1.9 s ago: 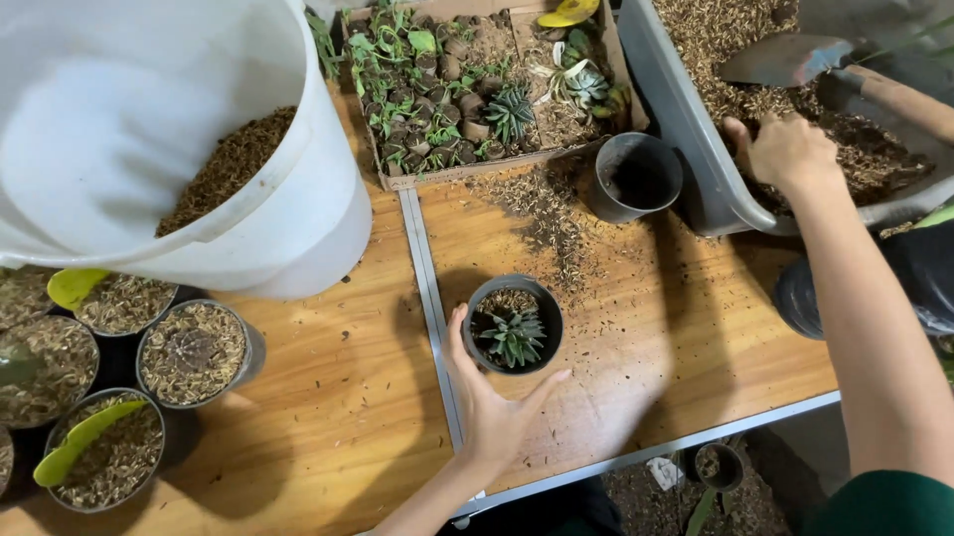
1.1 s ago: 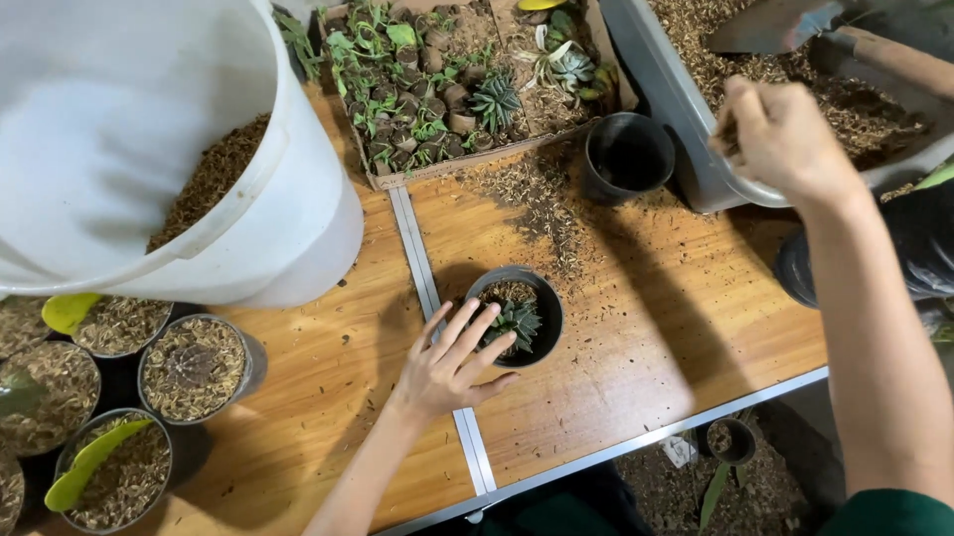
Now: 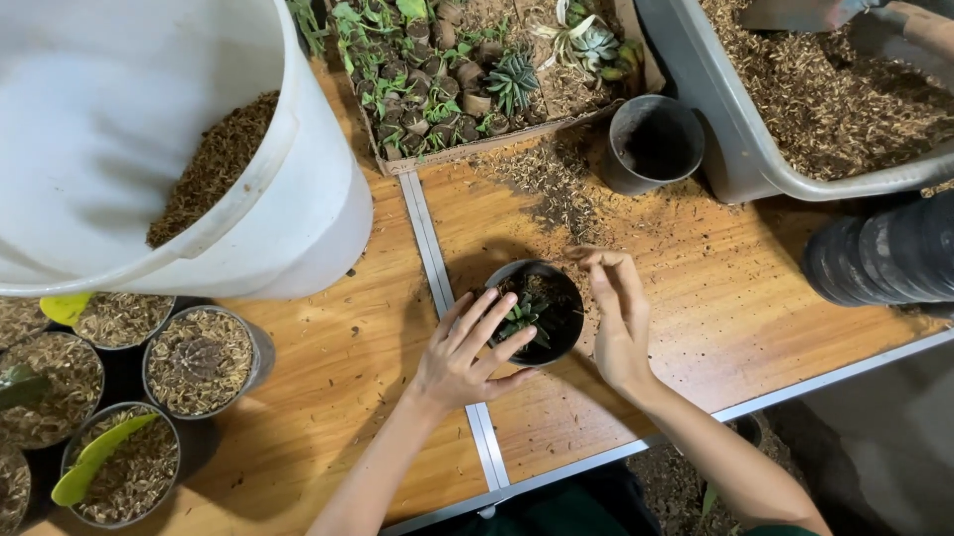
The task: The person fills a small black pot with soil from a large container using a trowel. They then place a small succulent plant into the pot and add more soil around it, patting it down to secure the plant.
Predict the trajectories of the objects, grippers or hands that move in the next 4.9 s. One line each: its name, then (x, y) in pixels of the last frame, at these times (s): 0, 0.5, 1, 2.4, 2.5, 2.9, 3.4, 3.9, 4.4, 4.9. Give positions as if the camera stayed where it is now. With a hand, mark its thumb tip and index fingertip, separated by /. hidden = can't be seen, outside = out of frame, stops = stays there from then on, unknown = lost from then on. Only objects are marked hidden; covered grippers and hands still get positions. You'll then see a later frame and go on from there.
left hand: (539, 367)/(541, 329) (544, 380)/(548, 336) (532, 363)/(527, 331) (579, 355)/(497, 282) (588, 372)/(518, 289) (555, 366)/(553, 318) (542, 371)/(542, 327) stops
right hand: (604, 273)/(579, 270) (546, 261)/(524, 249) (551, 327)/(545, 255) (800, 112)/(778, 102) (799, 112)/(786, 100) (796, 71)/(795, 126) (636, 179)/(623, 225) (608, 220)/(592, 259) (618, 312)/(582, 272) (570, 356)/(591, 270)

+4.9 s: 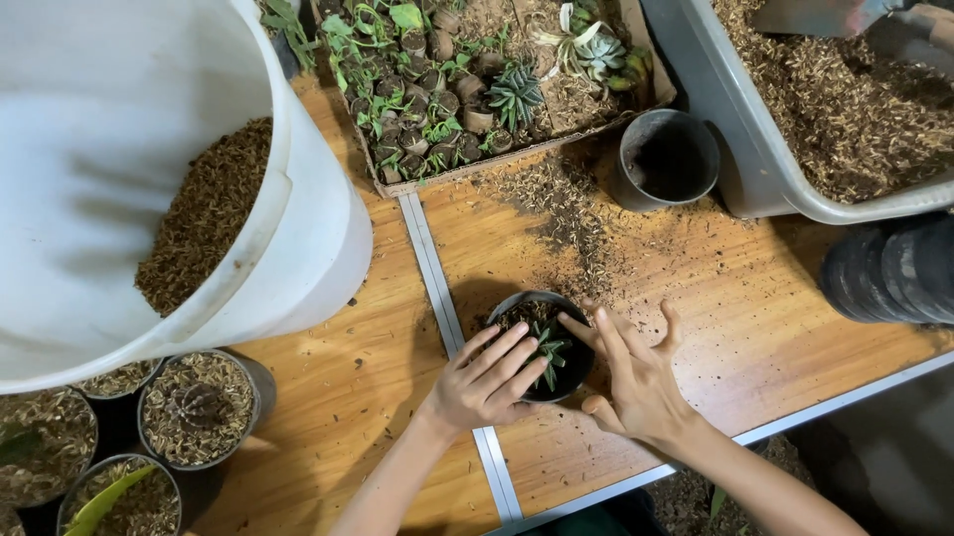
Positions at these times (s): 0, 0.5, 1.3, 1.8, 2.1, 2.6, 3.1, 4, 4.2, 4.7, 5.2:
left hand: (550, 405)/(543, 360) (553, 402)/(545, 361) (579, 392)/(491, 310) (572, 405)/(566, 356) (567, 406)/(555, 366) (568, 407)/(556, 366) (562, 400)/(555, 366) (570, 398)/(556, 365) (569, 401)/(554, 366) (567, 399)/(543, 365) (557, 391)/(488, 317)
right hand: (582, 400)/(602, 309) (575, 411)/(616, 320) (773, 123)/(844, 161) (860, 58)/(848, 128) (851, 81)/(867, 138) (634, 254)/(616, 310) (650, 288)/(586, 306) (594, 417)/(608, 323) (582, 417)/(604, 326) (602, 403)/(616, 324) (672, 395)/(652, 326)

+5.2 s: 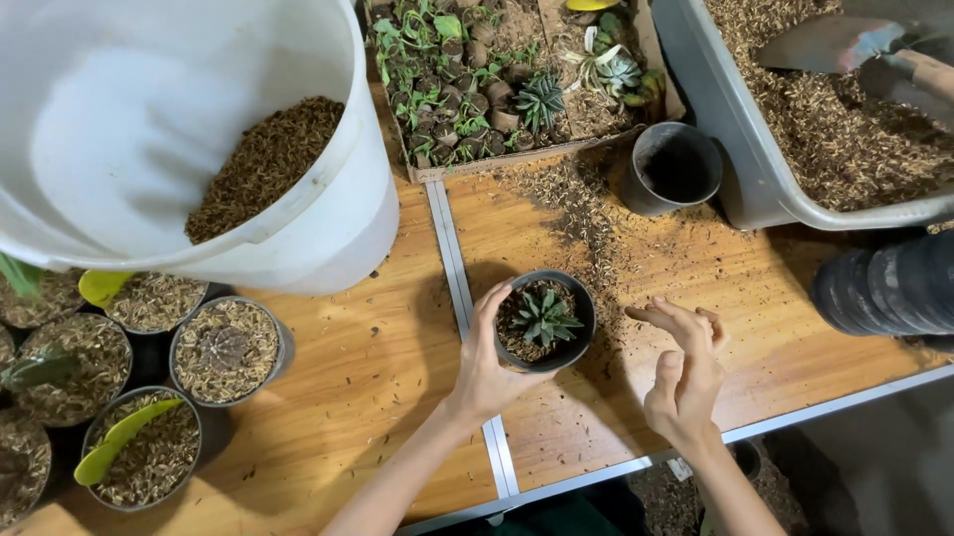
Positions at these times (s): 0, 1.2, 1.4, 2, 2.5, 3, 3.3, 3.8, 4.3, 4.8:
small black pot with succulent: (543, 322) (392, 303) (401, 301) (394, 297) (402, 304) (406, 308) stops
left hand: (563, 367)/(504, 289) (427, 318)/(361, 308) (427, 327)/(378, 304) (421, 321)/(369, 295) (436, 321)/(372, 305) (449, 333)/(364, 304) (446, 334)/(366, 305) (450, 342)/(373, 296) (450, 347)/(384, 293) (458, 348)/(411, 302)
right hand: (672, 359)/(655, 304) (200, 240)/(188, 163) (289, 252)/(234, 215) (269, 259)/(271, 250) (242, 258)/(274, 271) (137, 113)/(222, 155) (91, 74)/(147, 71) outside/(229, 38) (404, 141)/(446, 212) (419, 184)/(441, 239)

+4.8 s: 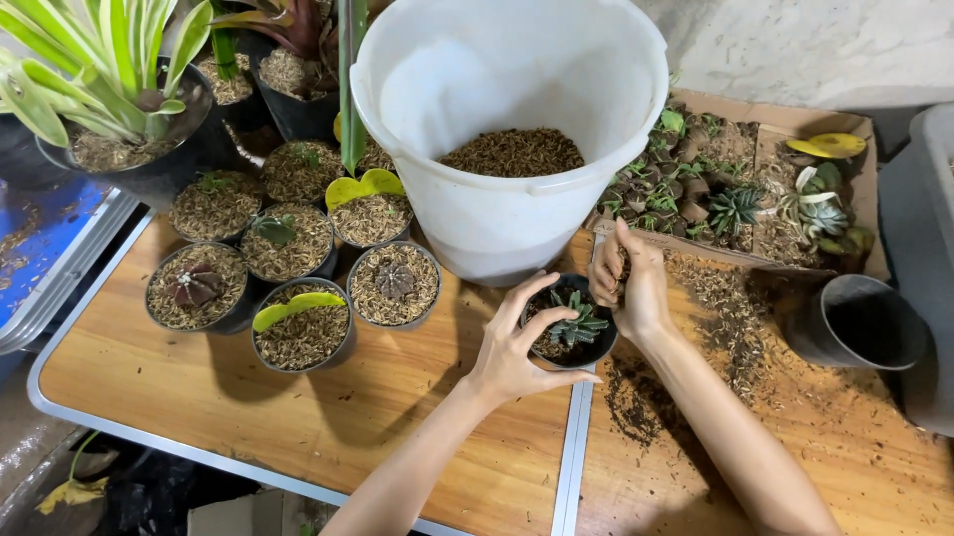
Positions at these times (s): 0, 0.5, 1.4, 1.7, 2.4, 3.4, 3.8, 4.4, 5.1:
left hand: (596, 375)/(578, 312) (597, 369)/(569, 327) (597, 366)/(572, 329) (596, 366)/(572, 328) (596, 366)/(572, 329) (552, 376)/(541, 269) (547, 377)/(543, 284) (540, 377)/(544, 290) (535, 342)/(550, 281)
right hand: (624, 222)/(620, 275) (616, 229)/(612, 284) (616, 235)/(610, 300) (622, 235)/(612, 301) (622, 234)/(607, 303) (617, 234)/(606, 304) (614, 236)/(609, 306) (611, 237)/(610, 309) (608, 243)/(611, 312)

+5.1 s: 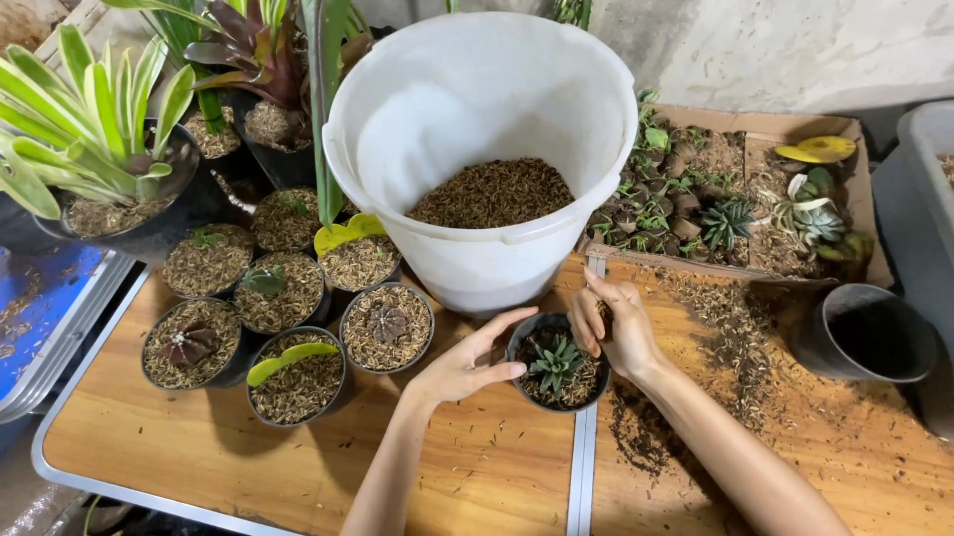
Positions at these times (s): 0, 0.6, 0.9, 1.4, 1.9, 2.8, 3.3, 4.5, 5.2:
small black pot with succulent: (559, 362) (554, 356) (553, 362) (551, 369) (552, 378) (531, 389) (530, 393) (521, 382) (520, 390)
left hand: (525, 375)/(537, 311) (511, 319)/(542, 301) (520, 320)/(550, 305) (524, 322)/(542, 303) (524, 310)/(529, 316) (472, 324)/(546, 309) (506, 371)/(553, 349) (519, 358)/(544, 344) (518, 365)/(541, 353)
right hand: (591, 271)/(600, 339) (602, 263)/(601, 330) (598, 274)/(606, 338) (588, 278)/(589, 342) (581, 286)/(595, 345) (593, 373)/(509, 367) (509, 147)/(459, 163) (453, 216)/(448, 214) (454, 264)/(454, 281)

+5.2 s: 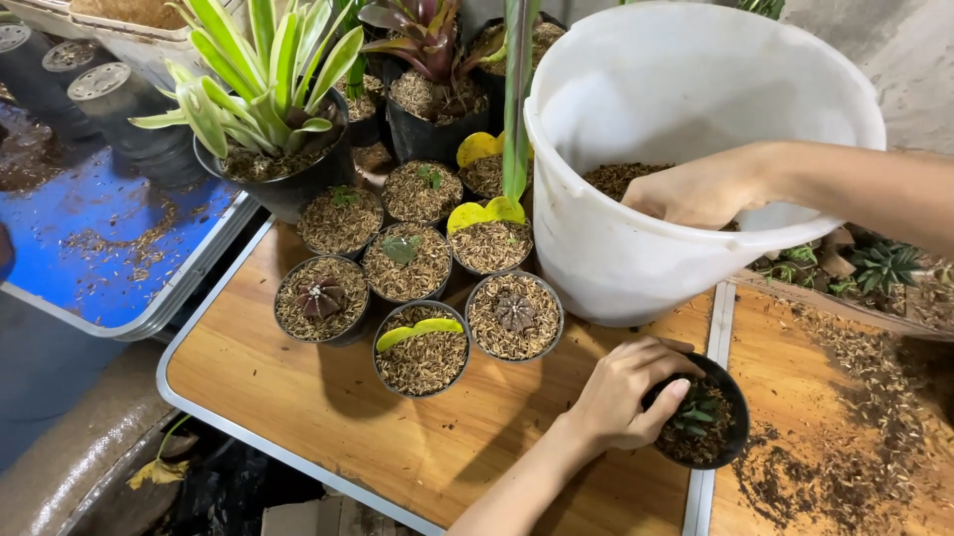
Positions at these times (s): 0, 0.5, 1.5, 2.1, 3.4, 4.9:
left hand: (685, 383)/(698, 374) (681, 375)/(696, 375) (671, 339)/(691, 336) (671, 339)/(692, 338) (637, 352)/(660, 348) (681, 445)/(684, 356)
right hand: (631, 265)/(619, 283) (707, 124)/(786, 157) (735, 324)/(757, 371) (734, 325)/(756, 376) (758, 335)/(695, 349) (642, 299)/(637, 296)

